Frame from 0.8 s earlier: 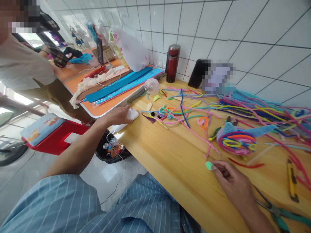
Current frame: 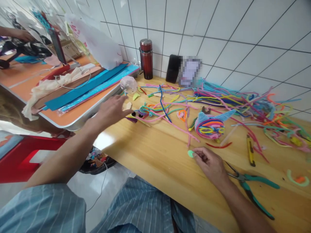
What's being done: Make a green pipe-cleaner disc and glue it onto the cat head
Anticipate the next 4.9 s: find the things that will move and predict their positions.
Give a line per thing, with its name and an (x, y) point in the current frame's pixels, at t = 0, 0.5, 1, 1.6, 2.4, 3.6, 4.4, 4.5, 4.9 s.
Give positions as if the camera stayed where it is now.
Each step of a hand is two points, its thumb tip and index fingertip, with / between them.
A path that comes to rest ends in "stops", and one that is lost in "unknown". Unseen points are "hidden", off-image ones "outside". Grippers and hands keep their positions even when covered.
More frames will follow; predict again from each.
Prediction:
green pipe-cleaner disc: (191, 154) (195, 153) (195, 155) (196, 150) (192, 152) (186, 158) stops
left hand: (132, 110)/(128, 99) (189, 141)/(176, 145) (184, 137)/(170, 142) (184, 136)/(171, 140) (192, 153)/(184, 155) (183, 159)/(184, 151) (177, 195)/(189, 166) (178, 194)/(188, 163) (177, 191)/(187, 163)
right hand: (193, 153)/(192, 153) (199, 151)/(198, 152) (198, 151)/(196, 153) (198, 150)/(199, 148) (194, 151)/(195, 148) (277, 160)/(281, 164) (199, 152)/(198, 150) stops

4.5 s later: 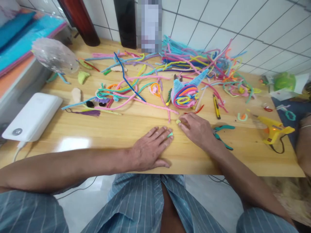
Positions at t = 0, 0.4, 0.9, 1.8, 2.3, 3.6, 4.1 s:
small yellow pipe-cleaner disc: (178, 122) (179, 121) (173, 131) (169, 132) stops
left hand: (170, 167)/(172, 137) (168, 164)/(172, 137) (167, 165)/(172, 138) (167, 163)/(170, 137) (168, 164)/(170, 138) (164, 146)/(162, 147) (164, 147)/(161, 151)
right hand: (180, 122)/(179, 121) (179, 123)/(179, 121) (174, 133)/(173, 131) (174, 133)/(171, 132) (173, 134)/(170, 132) (169, 135)/(168, 128) (170, 134)/(169, 128)

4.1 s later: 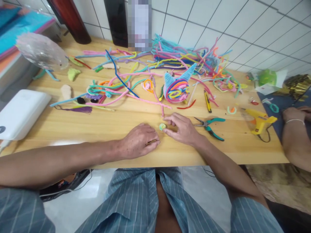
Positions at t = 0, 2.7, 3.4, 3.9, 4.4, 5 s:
small yellow pipe-cleaner disc: (163, 126) (161, 125) (162, 119) (159, 130) (159, 131) (154, 129)
yellow hot glue gun: (260, 121) (229, 124) (203, 121) (204, 120) (204, 122) (203, 122)
left hand: (158, 140)/(155, 145) (161, 127)/(160, 126) (162, 119)/(159, 121) (152, 130)/(155, 129) (157, 134)/(156, 129) (149, 124)/(148, 127)
right hand: (164, 129)/(163, 122) (209, 134)/(206, 126) (193, 126)/(191, 120) (195, 124)/(194, 118) (193, 125)/(192, 119) (193, 127)/(190, 118)

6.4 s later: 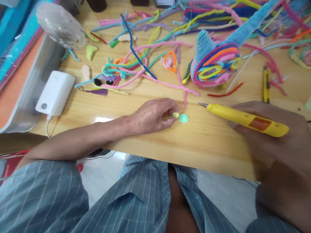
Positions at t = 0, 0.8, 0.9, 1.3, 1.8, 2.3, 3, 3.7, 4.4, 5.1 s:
small yellow pipe-cleaner disc: (176, 115) (183, 108) (183, 109) (182, 110) (170, 115) (173, 115) (176, 104) stops
yellow hot glue gun: (247, 120) (254, 124) (254, 125) (252, 124) (249, 124) (232, 126) (225, 119) (222, 119) (220, 117) (218, 117)
left hand: (173, 119)/(174, 115) (188, 116)/(186, 107) (188, 117)/(185, 107) (188, 120)/(180, 109) (164, 116)/(168, 115) (168, 116)/(171, 116) (178, 107)/(176, 103) (177, 107)/(177, 104) stops
right hand: (230, 123)/(228, 113) (232, 127)/(232, 116) (232, 127)/(232, 116) (231, 127)/(230, 116) (230, 126)/(230, 117) (222, 130)/(219, 122) (220, 125)/(220, 120) (214, 128)/(220, 126) (212, 125)/(224, 127) (209, 126)/(224, 128)

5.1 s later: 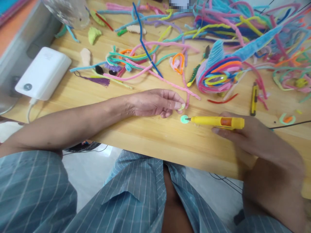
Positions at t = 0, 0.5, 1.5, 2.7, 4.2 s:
small yellow pipe-cleaner disc: (183, 106) (182, 106) (183, 106) (178, 130) (179, 135)
left hand: (186, 110)/(183, 107) (186, 109)/(183, 107) (187, 109)/(183, 107) (179, 132)/(178, 135) (179, 136)/(178, 137)

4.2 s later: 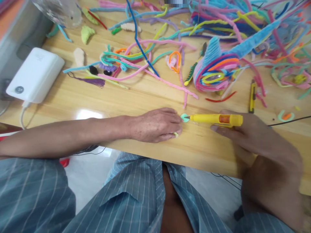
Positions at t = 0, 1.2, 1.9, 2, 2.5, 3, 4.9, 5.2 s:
small yellow pipe-cleaner disc: (176, 135) (179, 134) (179, 133) (179, 133) (178, 133) (178, 132) (183, 117) (189, 121)
yellow hot glue gun: (216, 119) (218, 120) (220, 119) (219, 119) (225, 118) hidden hidden hidden
left hand: (177, 136)/(176, 137) (179, 136)/(178, 136) (179, 135)/(178, 136) (179, 135)/(178, 135) (179, 134)/(178, 134) (178, 133)/(178, 134) (185, 121)/(182, 116) (189, 126)/(191, 122)
right hand: (211, 125)/(221, 129) (213, 125)/(221, 129) (213, 125)/(220, 128) (214, 125)/(220, 127) (219, 128)/(222, 127) unknown

